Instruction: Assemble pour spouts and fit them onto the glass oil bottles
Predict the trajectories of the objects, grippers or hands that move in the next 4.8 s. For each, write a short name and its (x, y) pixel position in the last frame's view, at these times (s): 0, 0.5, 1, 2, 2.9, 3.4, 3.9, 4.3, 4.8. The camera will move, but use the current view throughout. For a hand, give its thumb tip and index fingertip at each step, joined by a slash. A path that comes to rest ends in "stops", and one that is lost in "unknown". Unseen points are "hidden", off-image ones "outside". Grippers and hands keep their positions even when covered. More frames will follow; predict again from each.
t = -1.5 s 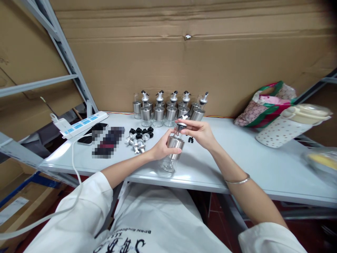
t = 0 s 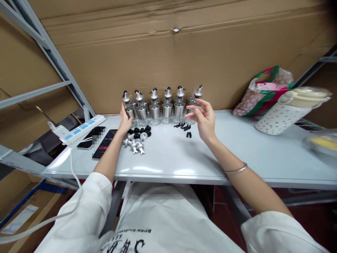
silver pour spout body: hidden hidden hidden (170, 134) (172, 134) (172, 142) stops
small black spout insert: hidden hidden hidden hidden hidden hidden (190, 132) (194, 133) (187, 125)
left hand: (134, 117)/(124, 103) (134, 118)/(131, 109) (142, 135)/(141, 135) (165, 134)/(168, 135) (178, 147)/(177, 139) (176, 148)/(176, 142) (172, 145)/(175, 143) (171, 147)/(175, 144) (170, 148)/(175, 146)
right hand: (195, 106)/(195, 100) (188, 111)/(190, 108) (186, 114)/(186, 112) (172, 132)/(169, 129) (172, 132)/(171, 132) (191, 127)/(189, 130) (193, 131)/(189, 133) (197, 131)/(193, 133) (188, 125)/(188, 128)

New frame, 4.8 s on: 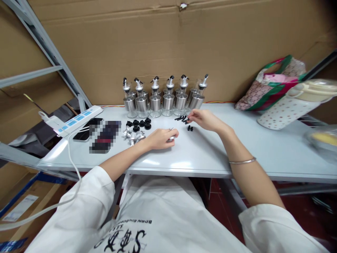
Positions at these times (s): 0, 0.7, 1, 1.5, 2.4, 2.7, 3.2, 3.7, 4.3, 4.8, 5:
silver pour spout body: (172, 137) (173, 134) (173, 134) (173, 134) (171, 136) (174, 133) (178, 112) (183, 116) (178, 119) (176, 121) (175, 122)
small black spout insert: (188, 117) (176, 129) (175, 130) (175, 130) hidden hidden hidden hidden hidden hidden hidden
black ribbed stopper: hidden hidden hidden hidden hidden hidden hidden (163, 123) (172, 126) stops
left hand: (171, 141)/(175, 139) (171, 140)/(174, 141) (171, 140)/(174, 141) (172, 141)/(173, 142) (169, 143)/(174, 141) (175, 139)/(176, 131) (151, 123)/(149, 120) (161, 127)/(161, 123) (170, 129)/(167, 129) (172, 130)/(170, 121) (174, 133)/(173, 119)
right hand: (190, 118)/(189, 121) (176, 133)/(179, 130) (177, 134)/(175, 130) (176, 133)/(176, 132) (172, 137)/(179, 139) (173, 124)/(178, 132) (187, 106)/(187, 113) (185, 107)/(188, 118) (180, 112)/(180, 121) (180, 114)/(180, 122) (179, 115)/(179, 124)

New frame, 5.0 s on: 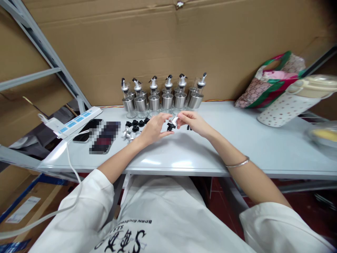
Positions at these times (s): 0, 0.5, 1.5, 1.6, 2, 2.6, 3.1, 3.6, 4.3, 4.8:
left hand: (174, 133)/(172, 118) (175, 137)/(177, 126) (176, 137)/(177, 129) (176, 137)/(176, 129) (177, 137)/(175, 130) (177, 137)/(175, 129) (176, 136)/(175, 129) (175, 132)/(172, 123) (171, 126)/(172, 121) (170, 128)/(170, 123)
right hand: (178, 115)/(179, 123) (176, 118)/(177, 126) (175, 119)/(178, 128) (175, 120)/(178, 128) (175, 120)/(178, 128) (174, 121)/(176, 129) (174, 121)/(176, 128) (173, 122)/(168, 123) (173, 127)/(166, 124) (174, 130)/(167, 123)

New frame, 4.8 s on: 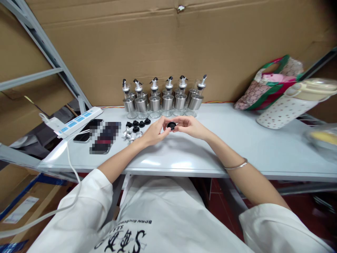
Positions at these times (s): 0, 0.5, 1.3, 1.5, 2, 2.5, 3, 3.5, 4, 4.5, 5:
silver pour spout body: hidden hidden hidden hidden hidden hidden (171, 123) (172, 123) (171, 125) (169, 129) (168, 129)
black ribbed stopper: (171, 126) (171, 127) (171, 129) (171, 129) (171, 131) (171, 132) (171, 127) (171, 128) (171, 128) (170, 132) (166, 133)
left hand: (170, 129)/(171, 124) (169, 131)/(171, 123) (169, 133)/(173, 123) (169, 133)/(173, 124) (169, 136)/(171, 129) (170, 137)/(168, 132) (169, 133)/(169, 124) (170, 132)/(171, 124) (170, 133)/(172, 125) (167, 135)/(172, 129) (165, 136)/(169, 131)
right hand: (174, 131)/(167, 123) (176, 130)/(168, 125) (174, 133)/(171, 127) (175, 134)/(172, 127) (175, 136)/(175, 130) (173, 139)/(174, 133) (173, 133)/(176, 125) (173, 131)/(175, 126) (173, 131)/(176, 127) (190, 113)/(189, 114) (192, 120)/(191, 121)

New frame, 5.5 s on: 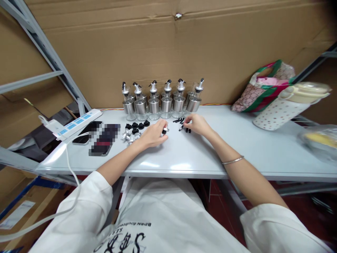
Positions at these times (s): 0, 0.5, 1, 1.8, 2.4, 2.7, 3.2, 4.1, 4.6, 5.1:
silver pour spout body: (166, 129) (164, 129) (168, 131) (169, 132) (169, 132) (168, 132) (170, 136) stops
black ribbed stopper: (164, 132) (161, 133) (162, 134) (164, 136) (164, 135) (164, 135) (165, 139) (164, 136) (164, 136) hidden
black spout lever cap: (182, 126) (174, 130) (172, 132) stops
left hand: (163, 135)/(165, 130) (160, 133)/(163, 130) (173, 140)/(166, 133) (174, 139)/(166, 135) (175, 139)/(166, 135) (175, 139)/(166, 135) (177, 144)/(169, 139) (175, 141)/(166, 136) (175, 138)/(165, 136) (176, 141)/(166, 138)
right hand: (185, 124)/(184, 125) (175, 129)/(177, 128) (174, 132)/(175, 131) (172, 127)/(173, 128) (172, 129)/(173, 127) (172, 129)/(175, 126) (172, 130)/(177, 130) (174, 135)/(176, 130) (173, 134)/(174, 129) (173, 137)/(177, 131)

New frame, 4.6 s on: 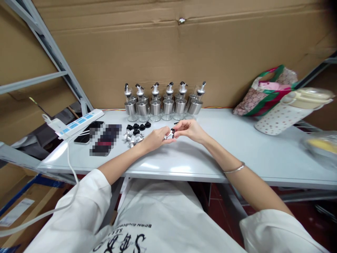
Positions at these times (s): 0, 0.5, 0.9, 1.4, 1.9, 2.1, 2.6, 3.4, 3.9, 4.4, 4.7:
left hand: (176, 140)/(165, 138) (177, 143)/(166, 139) (177, 143)/(166, 139) (177, 143)/(167, 134) (173, 142)/(167, 139) (173, 142)/(167, 140) (171, 141)/(166, 141) (169, 136)/(163, 137) (171, 137)/(164, 137) (174, 142)/(164, 137) (174, 142)/(167, 136)

